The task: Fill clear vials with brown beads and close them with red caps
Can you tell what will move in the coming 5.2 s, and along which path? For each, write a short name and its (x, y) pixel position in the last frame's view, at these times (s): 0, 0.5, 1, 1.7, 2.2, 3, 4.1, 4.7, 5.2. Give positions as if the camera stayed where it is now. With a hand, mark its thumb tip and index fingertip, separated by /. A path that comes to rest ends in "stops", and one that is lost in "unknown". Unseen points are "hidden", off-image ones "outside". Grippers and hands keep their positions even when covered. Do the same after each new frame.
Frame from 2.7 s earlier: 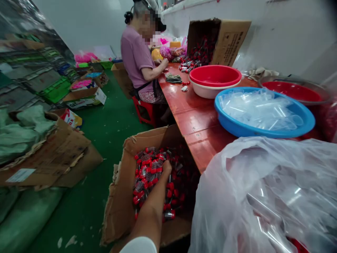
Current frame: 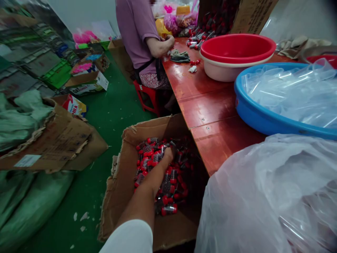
left hand: (178, 156)/(177, 152) (177, 153)/(174, 151) outside unknown

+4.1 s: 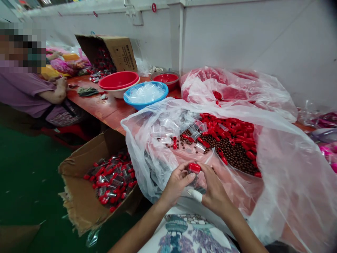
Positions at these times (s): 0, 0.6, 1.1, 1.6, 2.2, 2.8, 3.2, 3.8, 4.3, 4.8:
clear vial: (193, 176) (185, 187) (152, 183) hidden hidden hidden hidden hidden hidden hidden
red cap: (195, 167) (188, 178) (155, 175) hidden hidden hidden hidden hidden hidden hidden
clear vial: hidden hidden hidden hidden (198, 147) (192, 147) (195, 137) (204, 143) (211, 144) (208, 146)
red cap: hidden hidden hidden hidden hidden hidden hidden (213, 172) (209, 175) (222, 159)
left hand: (194, 175)/(193, 162) (190, 192)/(187, 172) (156, 183)/(153, 172) unknown
right hand: (194, 187)/(196, 164) (196, 193)/(190, 174) (192, 198)/(177, 178) (209, 193)/(188, 181) (217, 155)/(208, 146) (207, 147)/(201, 143) (219, 142)/(219, 134) (220, 166)/(213, 159) (213, 178)/(207, 166) (222, 164)/(220, 158)

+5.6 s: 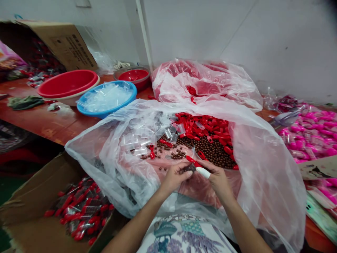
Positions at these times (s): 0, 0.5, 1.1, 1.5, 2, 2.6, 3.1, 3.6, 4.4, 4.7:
clear vial: (190, 169) (190, 172) (189, 175) (189, 177) (187, 190) (189, 191) (200, 180) (211, 179) hidden hidden
red cap: (193, 161) (191, 164) (192, 164) (191, 167) (189, 179) (189, 181) (202, 171) hidden hidden hidden
clear vial: hidden hidden hidden hidden hidden hidden hidden hidden (165, 155) (176, 155)
left hand: (194, 173)/(194, 164) (194, 176)/(195, 167) (194, 179)/(195, 169) (193, 181)/(193, 170) (187, 170)/(195, 177) (189, 174)/(193, 187) (147, 154)/(149, 146) unknown
right hand: (199, 171)/(196, 162) (200, 174)/(198, 162) (200, 177)/(198, 167) (188, 189)/(195, 167) (191, 196)/(189, 178) (190, 197)/(188, 176) (200, 186)/(204, 169) (214, 181)/(211, 168) (217, 184)/(205, 171) (217, 182)/(206, 170)

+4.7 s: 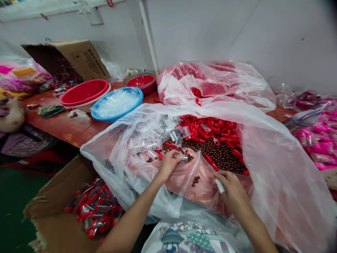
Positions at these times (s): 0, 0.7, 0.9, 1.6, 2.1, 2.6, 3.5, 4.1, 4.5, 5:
clear vial: (182, 158) (194, 155) (197, 154) (194, 152) (190, 158) (196, 171) (196, 180) (185, 182) (194, 188) (195, 186)
red cap: hidden hidden hidden (210, 160) (213, 159) (205, 163) (197, 169) (192, 173) (195, 179) (202, 175)
left hand: (183, 157)/(181, 155) (195, 157)/(194, 152) (197, 158)/(196, 153) (195, 160)/(193, 149) (189, 163)/(191, 156) (198, 176)/(201, 168) (191, 164)/(197, 167) (179, 165)/(190, 167) (191, 170)/(200, 171) (190, 167)/(199, 166)
right hand: (225, 188)/(213, 174) (227, 188)/(214, 174) (228, 188)/(214, 170) (217, 169)/(208, 158) (216, 167)/(211, 159) (209, 174)/(203, 162) (197, 188)/(198, 165) (205, 178)/(200, 173) (198, 185)/(189, 177) (201, 187)/(203, 172)

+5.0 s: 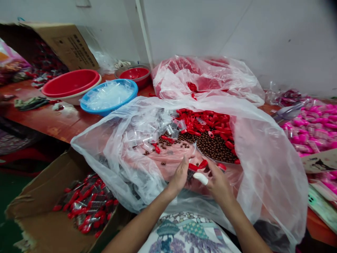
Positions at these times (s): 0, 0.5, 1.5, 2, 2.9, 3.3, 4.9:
clear vial: (191, 176) (193, 177) (211, 176) (220, 175) stops
red cap: (197, 166) (195, 168) (213, 168) (222, 168) stops
clear vial: hidden hidden hidden (157, 156) (204, 144) (202, 143) (191, 172)
red cap: hidden hidden hidden hidden (231, 160) (226, 162) (191, 163)
left hand: (187, 157)/(195, 157) (192, 159)/(202, 166) (150, 150)/(154, 146) (161, 156)/(164, 152) (208, 145)/(206, 141) (210, 146)/(206, 137) unknown
right hand: (197, 175)/(199, 162) (192, 182)/(195, 162) (204, 170)/(195, 161) (175, 142)/(172, 137) (231, 165)/(233, 155) (227, 164)/(232, 162) (192, 177)/(191, 161)

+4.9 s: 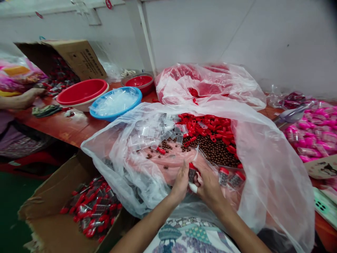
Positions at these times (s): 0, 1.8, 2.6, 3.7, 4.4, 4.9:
clear vial: (192, 175) (189, 185) (186, 191) hidden (175, 172) (175, 171)
red cap: (192, 166) (189, 175) (189, 186) (186, 165) hidden hidden
right hand: (194, 180)/(193, 164) (197, 184)/(189, 170) (195, 189)/(188, 182) (188, 170)/(187, 165) (185, 118)/(181, 116) (185, 129)/(186, 127)

